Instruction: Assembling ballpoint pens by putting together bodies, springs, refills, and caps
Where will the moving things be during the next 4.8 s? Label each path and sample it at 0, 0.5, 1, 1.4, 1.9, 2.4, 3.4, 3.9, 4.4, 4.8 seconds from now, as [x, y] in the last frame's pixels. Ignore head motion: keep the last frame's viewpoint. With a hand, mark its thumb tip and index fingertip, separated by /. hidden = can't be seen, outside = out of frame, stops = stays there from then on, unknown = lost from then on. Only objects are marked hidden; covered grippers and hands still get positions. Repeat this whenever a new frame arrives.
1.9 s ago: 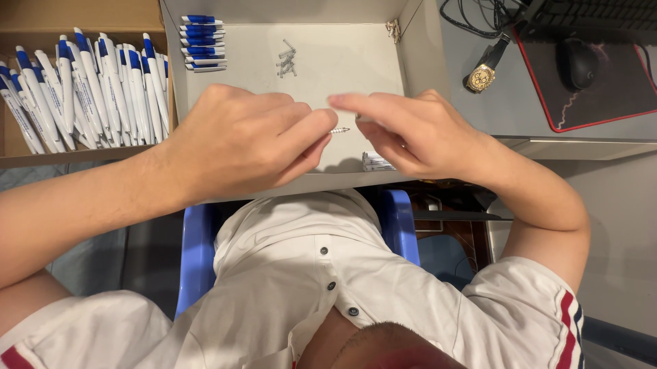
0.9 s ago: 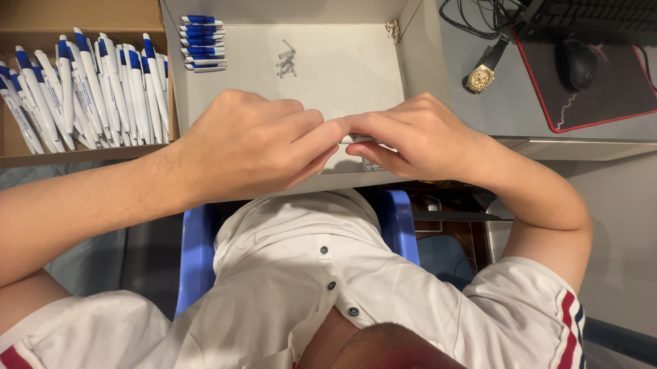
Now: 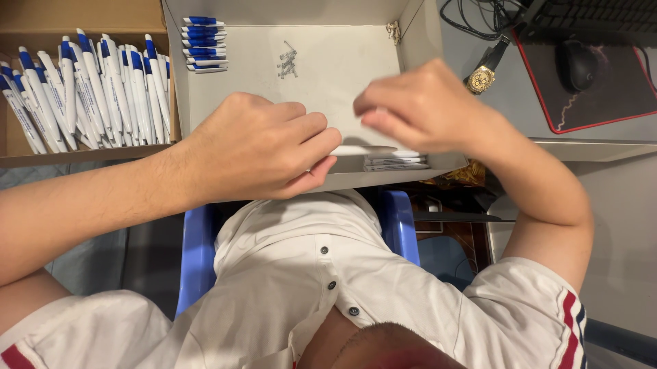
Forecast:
white pen barrel: [351, 151] hidden hidden hidden hidden hidden hidden hidden [325, 139] [315, 140]
left hand: [332, 150]/[299, 149] [319, 133]/[290, 139] [287, 126]/[289, 142] [288, 124]/[291, 141] [288, 127]/[291, 142] [288, 127]/[291, 143] [290, 128]/[292, 143] [320, 137]/[296, 142] [326, 145]/[298, 138] [320, 144]/[292, 143]
right hand: [364, 112]/[363, 115] [380, 15]/[401, 28] [401, 18]/[407, 26] [408, 27]/[403, 34] [407, 25]/[400, 36] [410, 26]/[401, 39] [402, 23]/[399, 36] [376, 13]/[386, 18] [338, 101]/[335, 92] [325, 129]/[328, 132]

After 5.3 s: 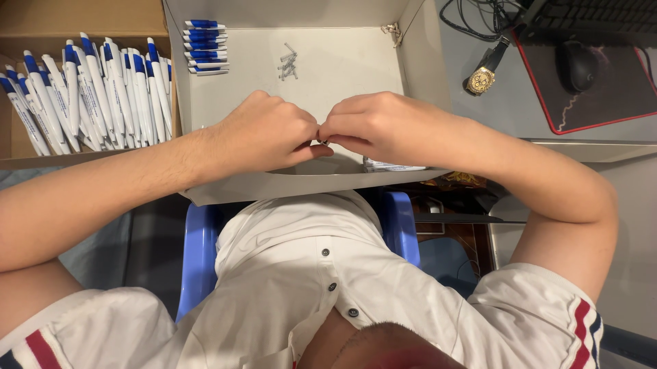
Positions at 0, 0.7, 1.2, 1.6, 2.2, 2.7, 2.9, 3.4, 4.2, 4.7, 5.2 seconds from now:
white pen barrel: [321, 141] [317, 142] [317, 142] [314, 143] [313, 143] [316, 152] [315, 152] [315, 153] [325, 140] [326, 144] [343, 129]
left hand: [326, 147]/[292, 147] [320, 147]/[286, 147] [320, 148]/[285, 148] [320, 147]/[284, 148] [322, 148]/[288, 148] [304, 149]/[300, 134] [277, 90]/[259, 91] [185, 52]/[197, 51] [188, 61]/[201, 69] [195, 60]/[202, 75] [195, 69]/[206, 84]
right hand: [331, 133]/[328, 139] [328, 135]/[328, 136] [328, 138]/[326, 137] [326, 138]/[326, 139] [323, 138]/[337, 144] [318, 139]/[325, 142] [324, 138]/[321, 137] [319, 143]/[323, 144] [328, 139]/[317, 129] [326, 140]/[315, 130] [343, 125]/[329, 113]

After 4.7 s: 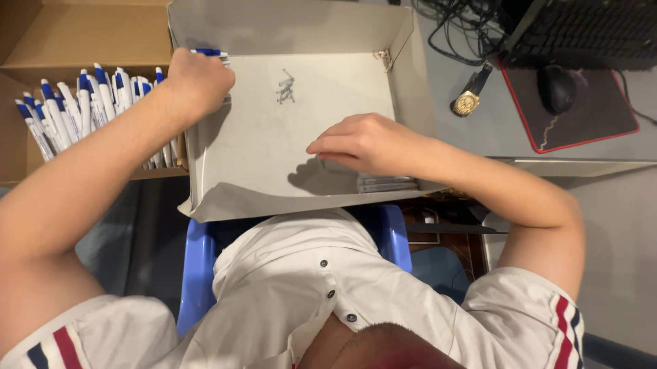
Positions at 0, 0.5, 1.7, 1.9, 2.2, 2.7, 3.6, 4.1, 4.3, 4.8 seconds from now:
white pen barrel: [322, 162] [338, 150] hidden hidden hidden [334, 125] [353, 140] [342, 150] [339, 158] [341, 150]
blue pen cap with white clip: hidden hidden hidden hidden [253, 87] [313, 123] [321, 142] [319, 152] [319, 165] [286, 157]
left hand: [200, 83]/[205, 97] [199, 91]/[209, 104] [207, 90]/[216, 96] [204, 89]/[214, 90] [235, 94]/[238, 80] [299, 128]/[314, 113] [312, 153]/[318, 138] [313, 161]/[318, 153] [312, 165]/[317, 160] [292, 159]/[293, 151]
right hand: [322, 158]/[311, 150] [337, 146]/[324, 136] [353, 110]/[335, 110] [355, 106]/[332, 104] [353, 117]/[333, 110] [338, 130]/[334, 127] [324, 154]/[332, 128] [324, 164]/[334, 139] [325, 175]/[336, 146] [358, 160]/[360, 132]

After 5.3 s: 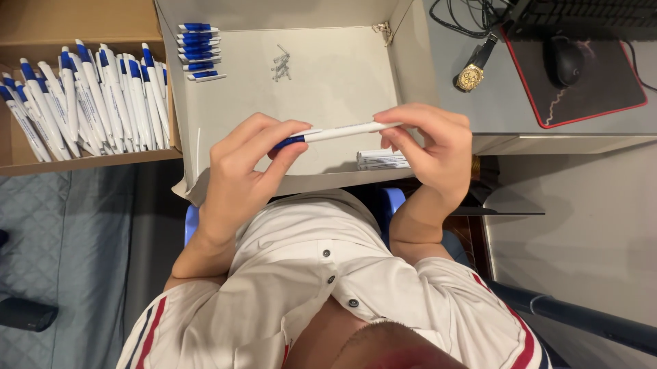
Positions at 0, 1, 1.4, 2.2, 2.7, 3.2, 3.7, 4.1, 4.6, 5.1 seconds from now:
right hand: [386, 122]/[379, 120] [379, 120]/[376, 140] [385, 121]/[384, 150] [386, 120]/[373, 144] [378, 120]/[371, 112] [378, 121]/[371, 117] [377, 122]/[372, 136] [379, 122]/[382, 155] [372, 130]/[371, 118] [372, 127]/[371, 120]

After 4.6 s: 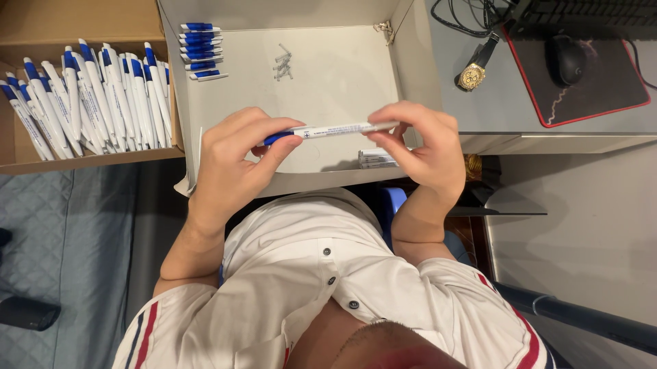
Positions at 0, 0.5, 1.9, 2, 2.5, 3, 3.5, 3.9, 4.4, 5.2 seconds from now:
left hand: [301, 133]/[303, 129] [304, 134]/[305, 126] [300, 137]/[306, 137] [300, 138]/[306, 138] [298, 137]/[301, 122] [295, 135]/[296, 120] [295, 134]/[298, 121] [294, 136]/[297, 121] [294, 136]/[299, 123] [288, 132]/[292, 122]
right hand: [373, 127]/[372, 116] [374, 125]/[373, 118] [390, 126]/[394, 150] [381, 131]/[389, 154] [376, 122]/[372, 118] [375, 117]/[376, 109] [375, 120]/[375, 113] [373, 122]/[374, 119] [374, 123]/[373, 128] [373, 129]/[376, 147]

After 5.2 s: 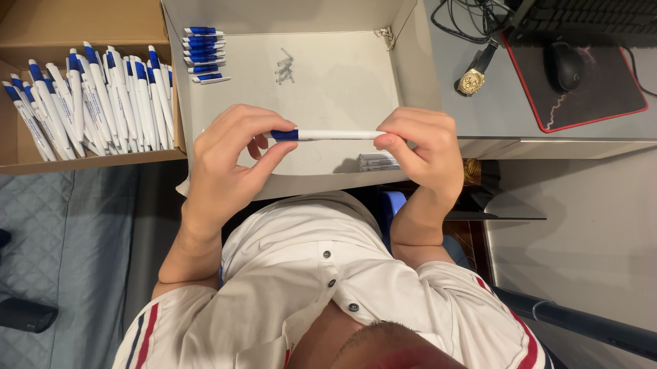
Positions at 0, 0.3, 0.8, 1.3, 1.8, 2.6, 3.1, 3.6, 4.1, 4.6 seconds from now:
white pen barrel: [346, 134] [336, 136] [291, 115] [168, 123] [110, 146] [51, 102] [18, 78] hidden hidden hidden
blue pen cap with white clip: [284, 134] [277, 138] [221, 119] [90, 88] [49, 60] [9, 34] [5, 46] [36, 70] [52, 78] hidden
left hand: [290, 135]/[295, 124] [285, 137]/[284, 128] [233, 115]/[220, 109] [92, 93]/[44, 61] [45, 45]/[46, 31] [24, 44]/[29, 44] [10, 50]/[9, 42] [44, 97]/[7, 49] [61, 74]/[36, 55] [102, 82]/[124, 62]
right hand: [374, 133]/[377, 150] [371, 133]/[367, 140] [375, 128]/[367, 142] [374, 131]/[366, 142] [376, 129]/[366, 139] [375, 130]/[365, 139] [374, 132]/[365, 139] [370, 134]/[362, 141] [371, 135]/[363, 142] [391, 133]/[381, 133]

